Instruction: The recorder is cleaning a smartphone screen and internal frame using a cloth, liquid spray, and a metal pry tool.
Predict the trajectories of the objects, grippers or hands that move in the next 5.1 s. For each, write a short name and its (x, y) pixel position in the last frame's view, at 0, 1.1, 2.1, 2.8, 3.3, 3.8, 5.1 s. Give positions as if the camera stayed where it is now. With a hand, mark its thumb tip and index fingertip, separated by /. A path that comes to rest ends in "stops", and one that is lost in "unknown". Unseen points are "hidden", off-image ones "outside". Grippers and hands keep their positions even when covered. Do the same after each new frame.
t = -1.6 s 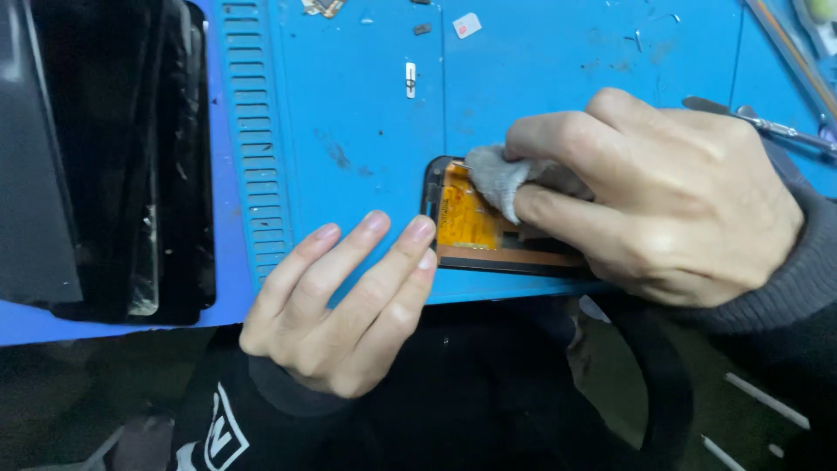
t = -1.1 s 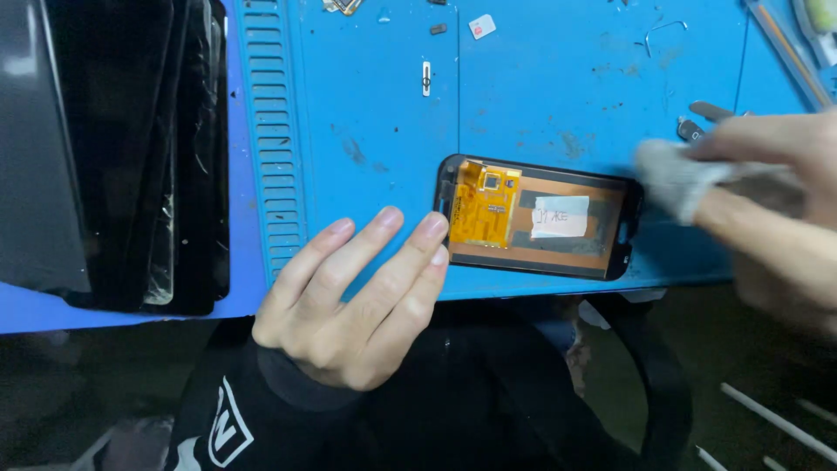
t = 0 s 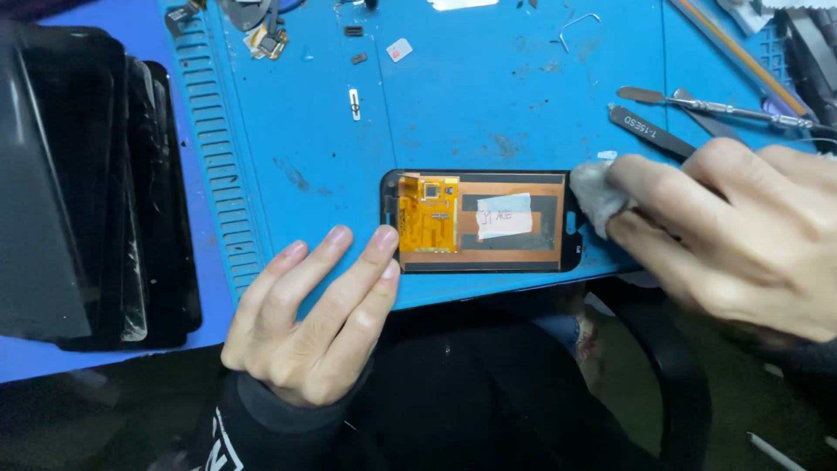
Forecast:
phone screen assembly with orange flex cable: (481, 221) (481, 221) (481, 221) (481, 221) (481, 221) (462, 213) (478, 231)
gray cleaning cloth: (604, 196) (636, 169) (429, 145) (397, 153) (659, 164) (698, 218) (567, 224)
left hand: (375, 268)/(381, 267) (370, 274)/(375, 264) (359, 279)/(364, 271) (348, 284)/(356, 279) (360, 287)/(364, 271) (418, 320)/(388, 247) (478, 263)/(515, 206)
right hand: (665, 248)/(621, 209) (613, 187)/(605, 171) (433, 168)/(419, 137) (413, 173)/(385, 140) (658, 174)/(665, 163) (662, 222)/(682, 213) (531, 246)/(542, 213)

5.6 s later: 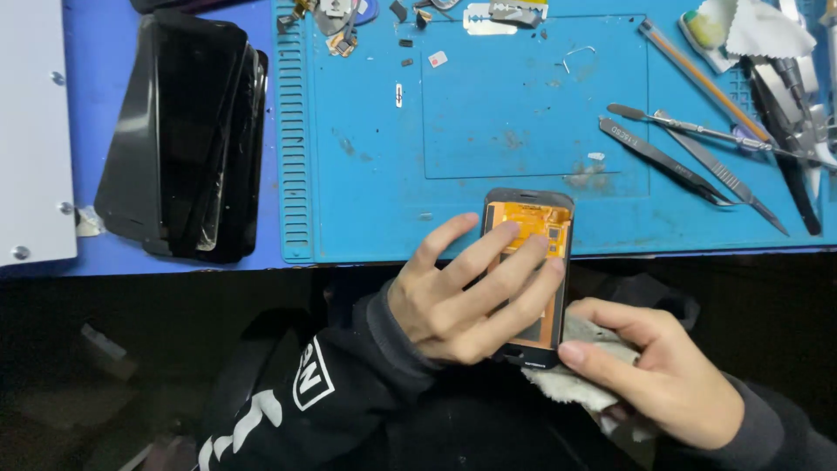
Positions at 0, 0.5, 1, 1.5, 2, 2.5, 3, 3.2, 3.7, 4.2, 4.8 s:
phone screen assembly with orange flex cable: (523, 279) (485, 246) stops
gray cleaning cloth: (588, 373) (652, 202) (536, 157) (501, 151) (523, 155) (538, 159) (533, 152) (496, 148) (503, 144) (470, 144) (447, 153)
left hand: (522, 280)/(554, 264) (484, 252)/(507, 227) (475, 250)/(494, 208) (475, 246)/(496, 215) (478, 250)/(493, 215) (479, 252)/(496, 218) (480, 252)/(495, 216) (476, 256)/(493, 217) (476, 247)/(491, 217) (470, 257)/(482, 217) (472, 260)/(486, 217)
right hand: (569, 352)/(552, 337) (672, 226)/(640, 188) (545, 169)/(516, 130) (518, 160)/(487, 131) (539, 169)/(508, 143) (552, 174)/(528, 150) (539, 167)/(514, 138) (508, 165)/(486, 137) (507, 160)/(499, 136) (477, 160)/(464, 138) (468, 160)/(451, 138)

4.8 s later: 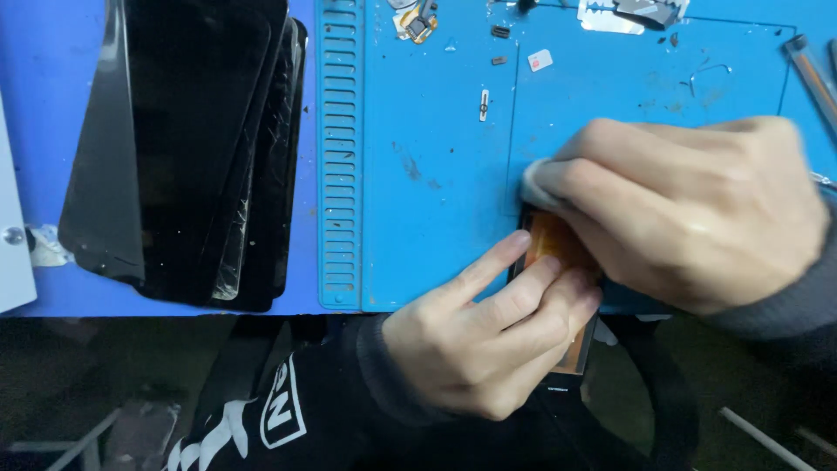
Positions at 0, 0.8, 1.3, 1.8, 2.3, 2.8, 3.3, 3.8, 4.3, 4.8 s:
phone screen assembly with orange flex cable: (557, 290) (552, 295) (552, 295) (551, 300) (553, 300) (552, 300) (557, 302) (560, 306) (564, 309) (515, 308)
gray cleaning cloth: (541, 186) (527, 184) (541, 191) (547, 196) (544, 188) (661, 170) (559, 187) (680, 215) (725, 229) (832, 252)
left hand: (563, 332)/(591, 283) (558, 340)/(593, 291) (551, 347)/(590, 292) (557, 344)/(590, 292) (558, 338)/(588, 292) (561, 334)/(592, 298) (553, 338)/(600, 304) (558, 341)/(608, 306) (570, 337)/(621, 317) (522, 412)/(585, 372)
right hand: (567, 199)/(553, 169) (549, 196)/(542, 171) (568, 210)/(555, 175) (571, 211)/(561, 178) (576, 205)/(557, 172) (651, 184)/(647, 158) (580, 202)/(571, 178) (693, 233)/(676, 205) (721, 232)/(716, 187) (793, 258)/(821, 234)

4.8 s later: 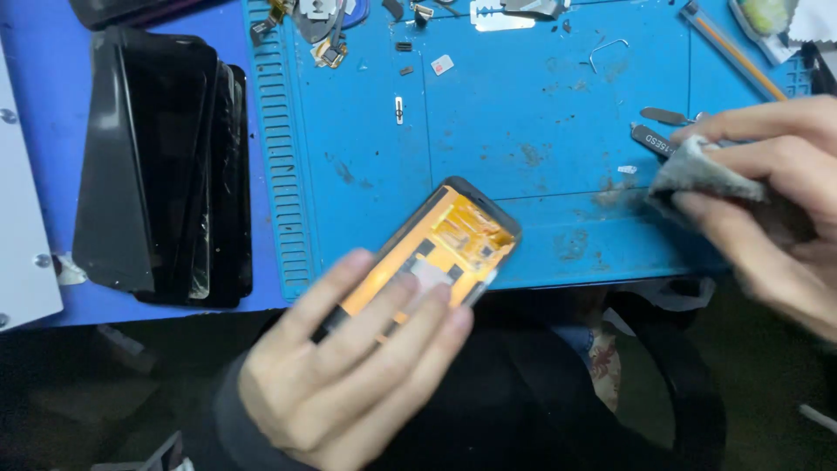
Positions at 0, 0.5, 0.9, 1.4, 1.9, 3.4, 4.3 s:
phone screen assembly with orange flex cable: (416, 272) (452, 196) (451, 204) (451, 204) (451, 204) (471, 168) (449, 168)
gray cleaning cloth: (713, 183) (696, 230) (673, 326) (574, 301) (589, 339) (608, 188) (582, 183)
left hand: (419, 358)/(461, 314) (428, 253)/(454, 218) (481, 365)/(524, 302) (532, 335)/(495, 309) (525, 302)/(507, 263) (485, 198)/(516, 151) (501, 236)/(526, 198)
right hand: (685, 195)/(697, 168) (685, 249)/(675, 217) (720, 339)/(639, 301) (633, 272)/(583, 262) (637, 353)/(590, 318) (623, 218)/(601, 179) (644, 246)/(581, 201)

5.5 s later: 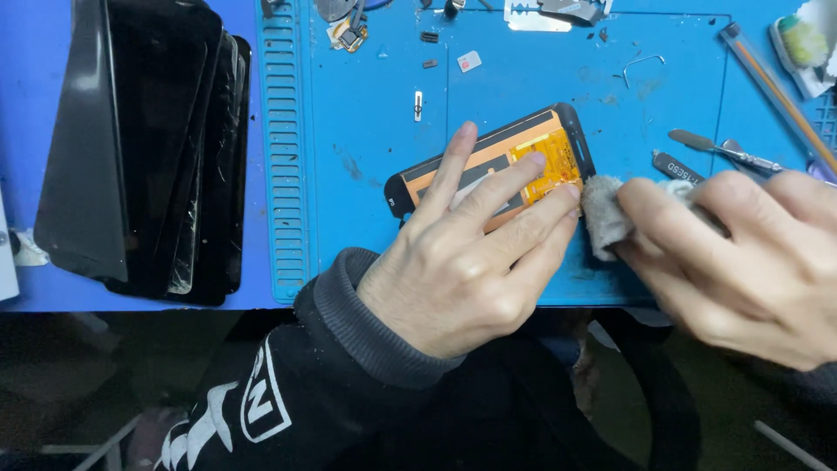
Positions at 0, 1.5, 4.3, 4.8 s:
phone screen assembly with orange flex cable: (490, 178) (489, 198) (507, 225) (510, 226)
gray cleaning cloth: (615, 213) (606, 167) (820, 134) (820, 134)
metal pry tool: (772, 167) hidden hidden (778, 269)
left hand: (544, 251)/(567, 218) (536, 287)/(540, 259) (513, 270)/(547, 201) (534, 292)/(564, 222)
right hand: (664, 259)/(624, 237) (635, 213)/(597, 158) unknown

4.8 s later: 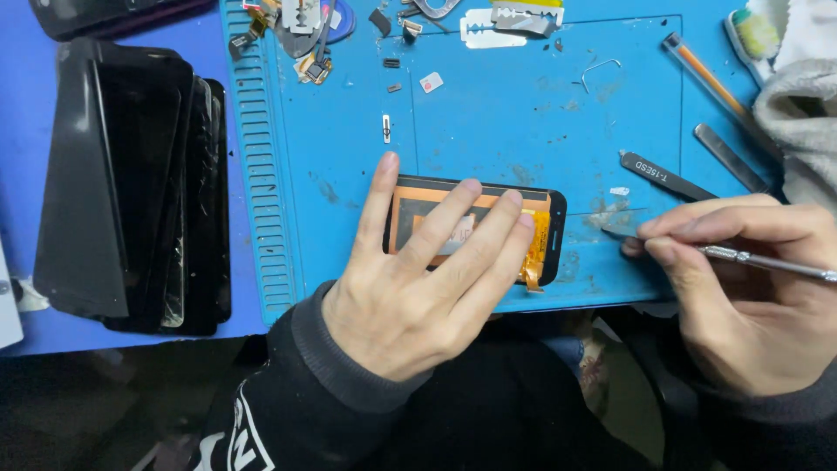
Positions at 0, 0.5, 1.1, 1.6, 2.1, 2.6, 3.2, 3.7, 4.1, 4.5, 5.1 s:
metal pry tool: (739, 256) (697, 183) (683, 192) (692, 198) (688, 196) (691, 196) (687, 196) (682, 197) (682, 199) (685, 201) (674, 197)
left hand: (498, 293)/(519, 223) (496, 257)/(518, 209) (497, 257)/(518, 207) (499, 261)/(519, 212) (498, 259)/(521, 212) (498, 263)/(523, 214) (497, 263)/(521, 218) (498, 262)/(518, 217) (495, 264)/(518, 217) (487, 258)/(516, 216) (495, 264)/(515, 220)
right hand: (672, 235)/(722, 222) (624, 181)/(657, 165) (609, 184)/(648, 178) (611, 187)/(651, 180) (610, 185)/(651, 182) (610, 188)/(650, 188) (611, 190)/(648, 190) (604, 191)/(640, 190) stops

